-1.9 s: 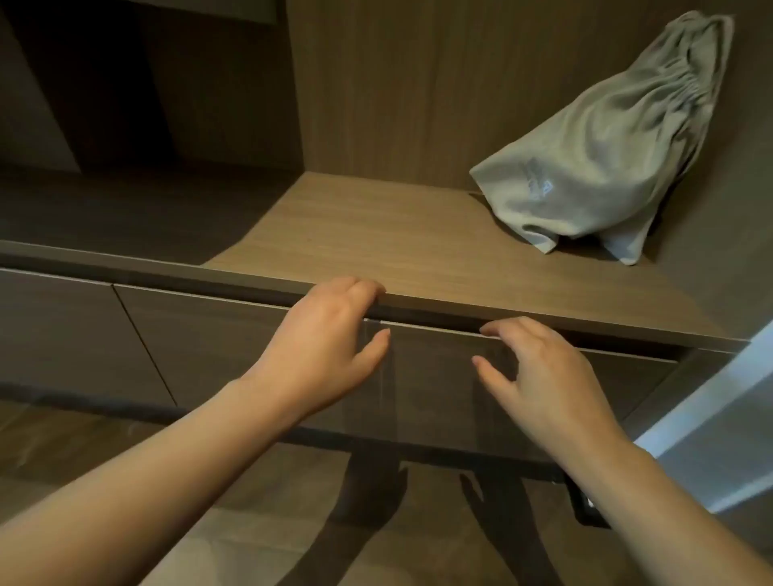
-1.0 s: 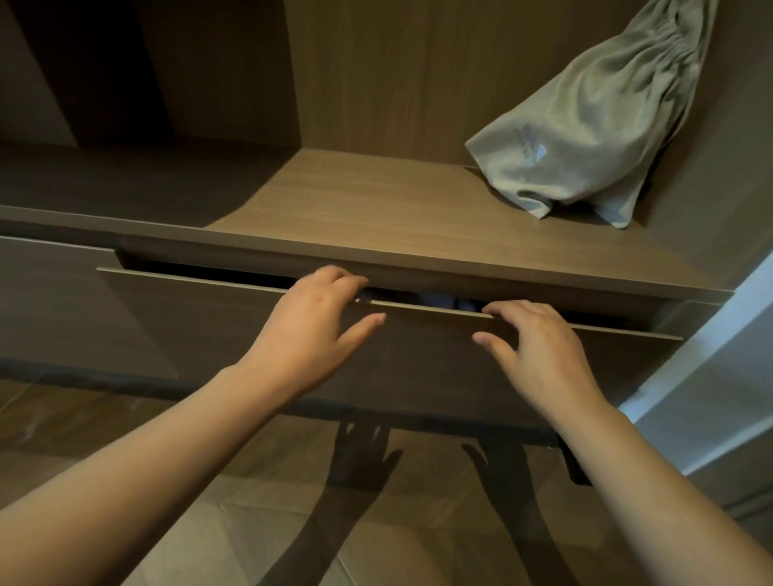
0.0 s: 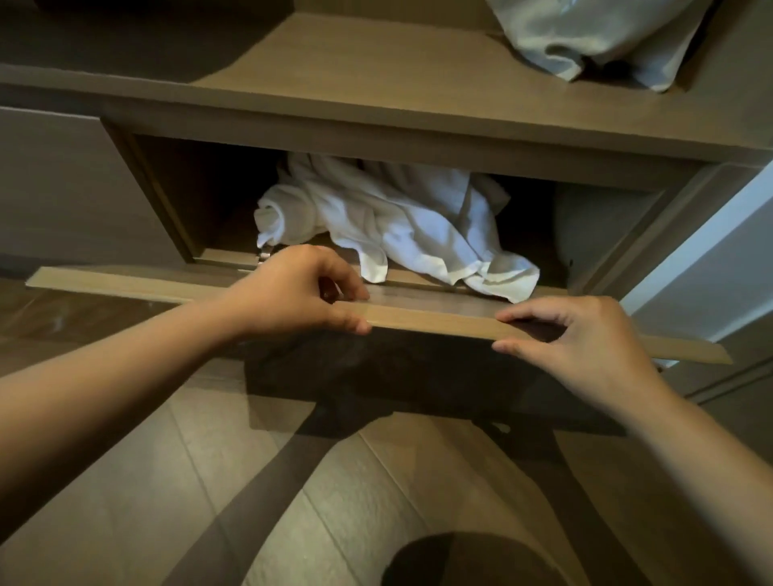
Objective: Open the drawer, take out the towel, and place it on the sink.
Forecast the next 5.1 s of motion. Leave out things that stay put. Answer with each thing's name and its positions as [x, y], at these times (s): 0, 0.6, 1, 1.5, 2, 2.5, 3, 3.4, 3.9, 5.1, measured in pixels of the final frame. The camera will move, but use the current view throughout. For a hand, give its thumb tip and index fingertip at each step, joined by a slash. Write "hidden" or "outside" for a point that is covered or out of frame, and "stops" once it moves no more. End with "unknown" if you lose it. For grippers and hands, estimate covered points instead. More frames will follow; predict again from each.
wooden drop-down cabinet door: [393, 314] [381, 354] [384, 356] [380, 353] [368, 343] stops
white towel: [405, 224] [405, 224] [405, 224] [405, 224] [405, 224] [388, 217] [380, 232] [402, 259] [415, 269] [407, 296]
crumpled pile of white towels: [314, 205] [314, 205] [314, 205] [314, 205] [314, 205] [314, 205] [314, 205] [314, 205] [332, 226] [342, 262]
left hand: [370, 327]/[373, 295] [355, 435]/[377, 359] [353, 388]/[360, 314] [348, 401]/[363, 322] [359, 325]/[347, 288] [327, 294]/[316, 269] [330, 281]/[311, 251] [364, 264]/[316, 214] [370, 248]/[324, 216] [366, 238]/[286, 200]
right hand: [494, 347]/[489, 313] [462, 453]/[457, 398] [455, 397]/[452, 361] [441, 411]/[444, 356] [415, 278]/[435, 230] [368, 264]/[404, 233] [387, 274]/[399, 272] [429, 334]/[438, 335] [438, 351]/[454, 339] [419, 295]/[467, 235]

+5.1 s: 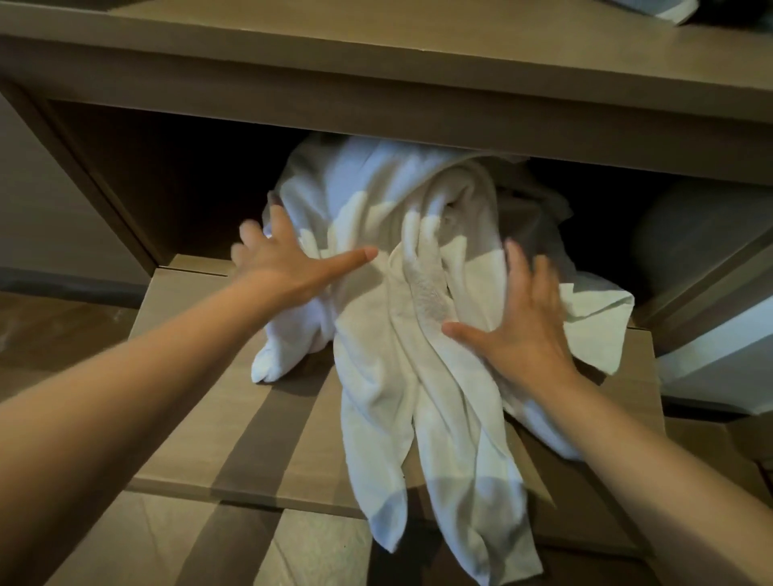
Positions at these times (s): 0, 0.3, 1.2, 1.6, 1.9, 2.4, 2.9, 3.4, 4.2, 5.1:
white towel: [429, 320] [434, 323] [434, 335] [486, 407] outside hidden hidden hidden hidden outside
crumpled pile of white towels: [344, 278] [351, 281] [358, 300] [368, 346] [353, 319] hidden hidden hidden hidden outside
left hand: [377, 247]/[271, 192] [381, 236]/[305, 221] [389, 269]/[377, 261] [432, 233]/[399, 229] unknown
right hand: [446, 321]/[511, 242] [435, 302]/[501, 264] [431, 277]/[439, 251] [510, 197]/[504, 222] unknown

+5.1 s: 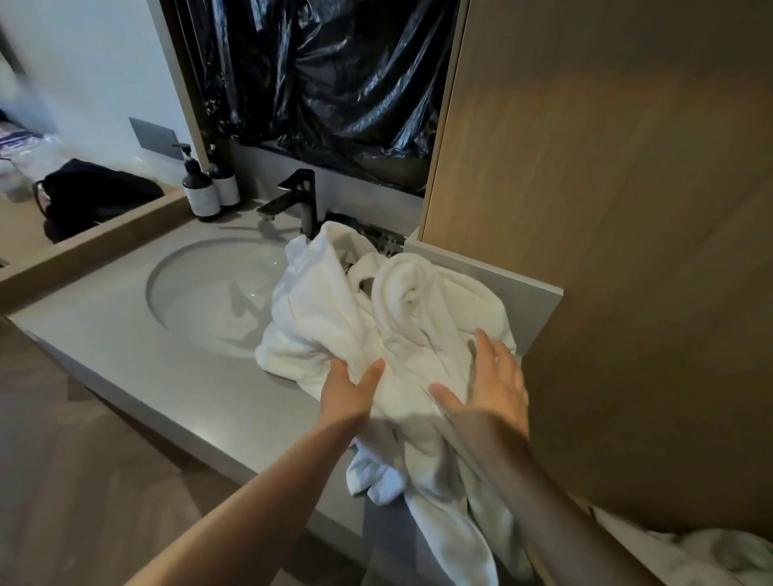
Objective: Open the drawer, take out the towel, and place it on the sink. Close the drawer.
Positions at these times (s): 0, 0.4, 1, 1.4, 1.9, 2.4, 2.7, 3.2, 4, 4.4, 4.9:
white towel: [423, 362] [422, 362] [427, 355] [413, 336] [413, 336] [413, 336] [413, 336] hidden hidden hidden hidden
left hand: [378, 357]/[352, 348] [396, 404]/[361, 322] [392, 423]/[379, 353] [453, 529]/[440, 495] outside outside outside outside outside outside outside
right hand: [432, 381]/[479, 327] [444, 457]/[454, 401] [475, 457]/[479, 393] outside/[552, 553] outside outside outside outside outside outside outside

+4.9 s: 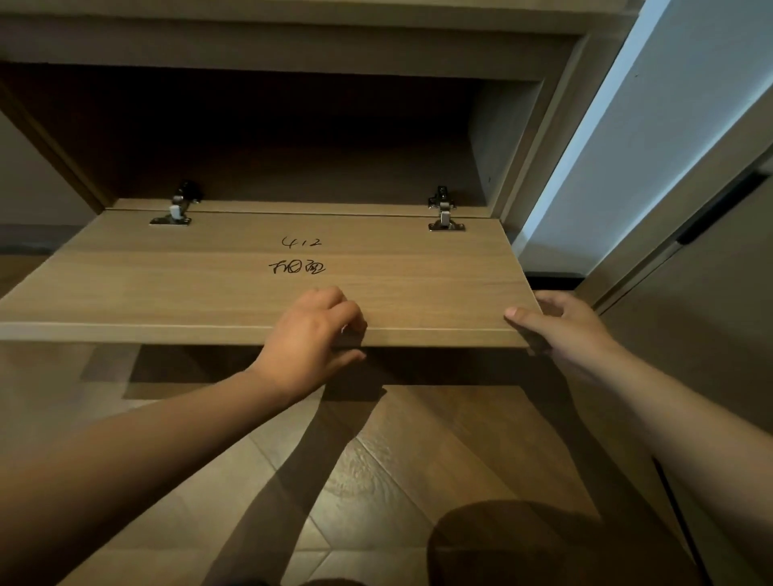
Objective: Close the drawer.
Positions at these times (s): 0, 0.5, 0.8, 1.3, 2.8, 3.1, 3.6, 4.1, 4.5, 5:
wooden drop-down cabinet door: [290, 271] [291, 245] [285, 232] [289, 186] [282, 132] stops
left hand: [359, 358]/[358, 331] [362, 284]/[373, 252] [356, 248]/[375, 214] [368, 136]/[353, 12] [357, 62]/outside [357, 60]/[339, 6] [358, 19]/outside unknown
right hand: [505, 310]/[525, 293] [524, 286]/[529, 249] [539, 248]/[548, 219] [541, 160]/[546, 144] [521, 62]/[561, 4] [520, 64]/[561, 5] [526, 46]/outside unknown

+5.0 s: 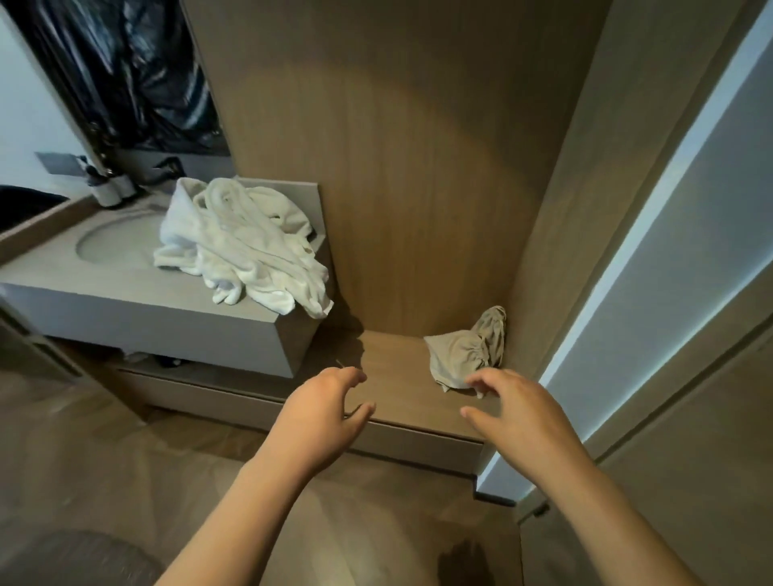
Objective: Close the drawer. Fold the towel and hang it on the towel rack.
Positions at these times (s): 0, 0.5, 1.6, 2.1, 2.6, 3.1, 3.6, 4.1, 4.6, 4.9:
white towel: [260, 242] [260, 242] [260, 242] [260, 242] [257, 241] [276, 235] [265, 204] [265, 186] [264, 212] [257, 209]
left hand: [378, 396]/[372, 365] [235, 316]/[234, 295] [162, 212]/[163, 204] [182, 194]/[182, 186] [187, 186]/[193, 183] [189, 182]/[199, 185] [191, 158]/[208, 163] [210, 158]/[209, 169] [209, 150]/[205, 161] [204, 152]/[195, 148]
right hand: [459, 402]/[462, 370] [308, 304]/[311, 278] [226, 207]/[230, 197] [227, 187]/[234, 179] [200, 184]/[230, 173] [236, 166]/[246, 163] [221, 125]/[224, 120] [224, 91]/[234, 105] [258, 132]/[271, 143] [233, 172]/[227, 165]

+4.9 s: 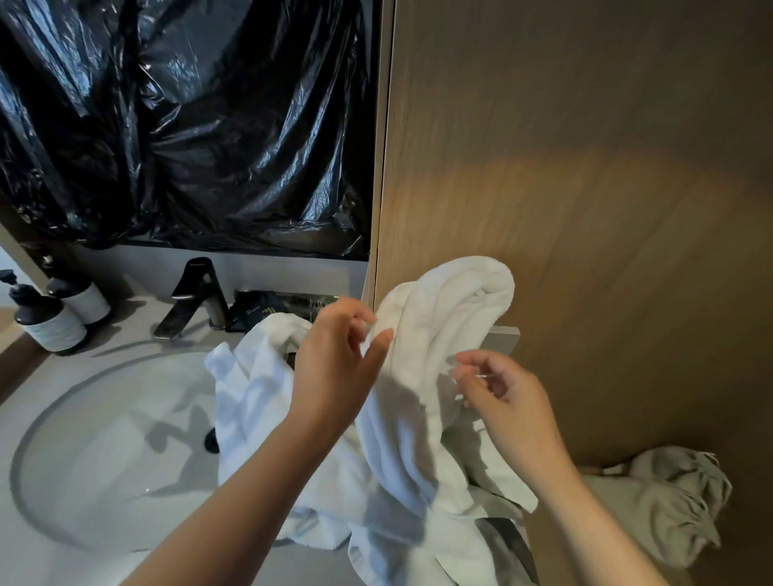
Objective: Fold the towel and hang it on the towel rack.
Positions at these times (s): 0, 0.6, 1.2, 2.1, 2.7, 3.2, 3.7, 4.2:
white towel: [429, 387] [433, 387] [394, 375] [413, 379] [408, 369] [447, 299] [409, 331] [406, 349]
left hand: [388, 331]/[375, 328] [397, 396]/[375, 416] [347, 258]/[347, 270] [313, 339]/[319, 343] [308, 266]/[318, 267] [380, 230]/[338, 195] [355, 196]/[327, 184] [404, 208]/[399, 227]
right hand: [459, 375]/[451, 362] [438, 352]/[419, 328] [430, 288]/[469, 307] [461, 251]/[454, 272] [464, 259]/[457, 281] [504, 102]/[486, 136] [445, 191]/[441, 207] [406, 182]/[404, 198]

